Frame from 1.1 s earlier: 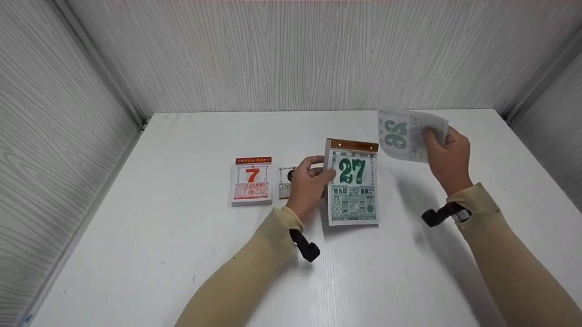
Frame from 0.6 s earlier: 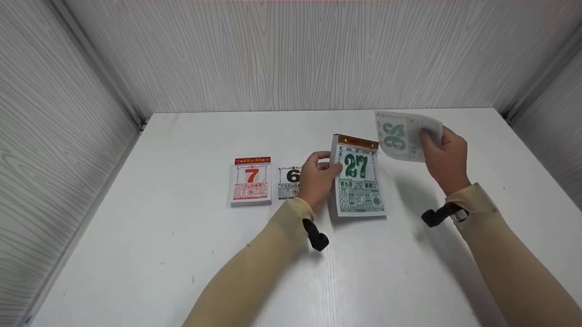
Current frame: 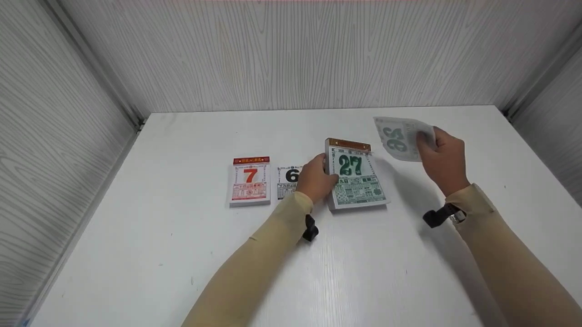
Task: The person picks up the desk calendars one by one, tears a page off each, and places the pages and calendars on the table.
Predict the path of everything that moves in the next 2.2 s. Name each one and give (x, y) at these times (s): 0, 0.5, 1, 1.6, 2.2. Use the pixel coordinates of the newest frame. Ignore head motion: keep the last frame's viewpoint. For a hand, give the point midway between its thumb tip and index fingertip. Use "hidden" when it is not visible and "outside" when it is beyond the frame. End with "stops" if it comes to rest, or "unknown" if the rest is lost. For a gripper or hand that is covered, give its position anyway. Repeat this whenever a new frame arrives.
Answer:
green calendar page numbered 26: (406, 139) (404, 145) (403, 154) (406, 165) (406, 178)
left hand: (328, 158) (337, 162) (350, 180) stops
right hand: (411, 127) (408, 135) (405, 150) (403, 165) (396, 186)

